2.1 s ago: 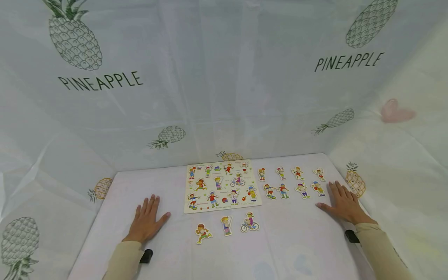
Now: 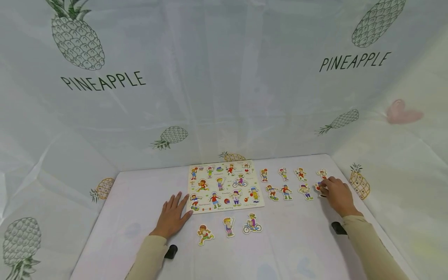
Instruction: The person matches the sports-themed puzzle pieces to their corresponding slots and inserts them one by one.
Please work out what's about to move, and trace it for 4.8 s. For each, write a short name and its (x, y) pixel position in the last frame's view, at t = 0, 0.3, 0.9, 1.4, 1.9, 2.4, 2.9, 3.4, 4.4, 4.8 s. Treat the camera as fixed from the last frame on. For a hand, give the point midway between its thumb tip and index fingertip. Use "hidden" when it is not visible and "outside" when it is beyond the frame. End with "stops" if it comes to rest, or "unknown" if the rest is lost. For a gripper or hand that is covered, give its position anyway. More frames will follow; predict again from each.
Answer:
blue-capped child with red ball puzzle piece: (320, 189) (315, 187) (289, 188) (268, 191) (256, 192) (253, 194) stops
right hand: (325, 191) (319, 188) (293, 187) (270, 192) (258, 194) (255, 196) (255, 196) (254, 198) (252, 228) (254, 230)

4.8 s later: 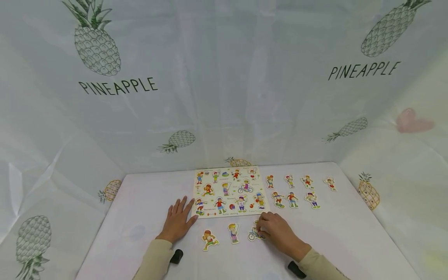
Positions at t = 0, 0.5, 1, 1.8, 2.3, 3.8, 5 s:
cyclist puzzle piece: (256, 232) (256, 232) (254, 227) (251, 193) (245, 188) stops
right hand: (260, 237) (258, 236) (256, 230) (253, 196) (248, 189) (246, 202) (233, 241)

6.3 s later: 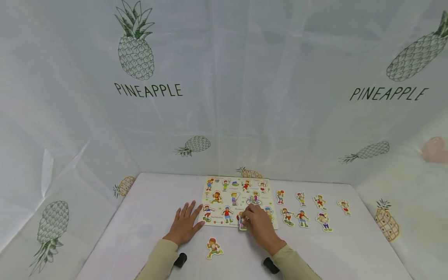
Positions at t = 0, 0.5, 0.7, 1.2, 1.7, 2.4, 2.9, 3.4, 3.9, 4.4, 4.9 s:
blond child in purple puzzle piece: (242, 221) (240, 204) (238, 201) (235, 199) stops
running child puzzle piece: (214, 247) (214, 247) (214, 247) (214, 247) (214, 247) (214, 247) (214, 247) (214, 247) (212, 248) (212, 248) (217, 236)
right hand: (243, 225) (240, 207) (239, 204) (236, 201) (234, 200) (231, 208) (223, 230) (216, 247) (212, 255) (212, 253) (217, 239)

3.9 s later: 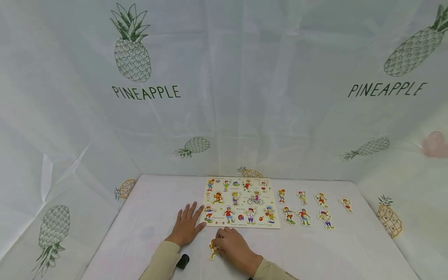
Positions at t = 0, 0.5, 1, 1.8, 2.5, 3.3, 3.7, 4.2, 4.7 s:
running child puzzle piece: (214, 249) (215, 249) (218, 236) (223, 207) (219, 200) stops
right hand: (214, 255) (214, 254) (219, 240) (222, 210) (220, 202) (217, 200) (217, 200) (227, 199) (247, 203)

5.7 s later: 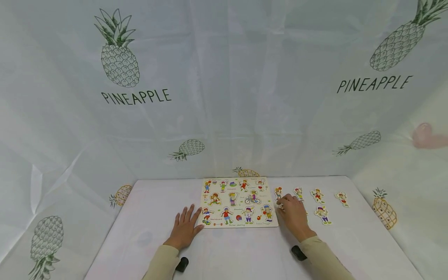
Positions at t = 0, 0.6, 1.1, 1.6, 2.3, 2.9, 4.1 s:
skateboarder puzzle piece: hidden (286, 212) (285, 212) (280, 208) (251, 207) (225, 212) (207, 215)
right hand: (281, 211) (288, 216) (289, 215) (283, 211) (252, 211) (225, 215) (205, 219)

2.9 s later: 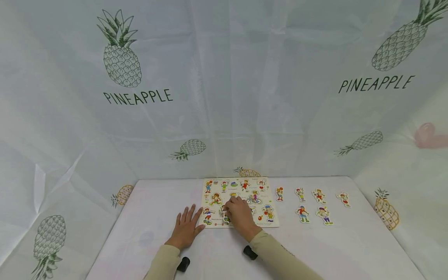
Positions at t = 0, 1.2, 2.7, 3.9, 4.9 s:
skateboarder puzzle piece: (226, 212) (208, 215) stops
red-shirted roller skater puzzle piece: (303, 214) (303, 214) (303, 214) (302, 213) (283, 209)
right hand: (226, 215) (206, 219) (249, 210) (307, 219) (287, 213)

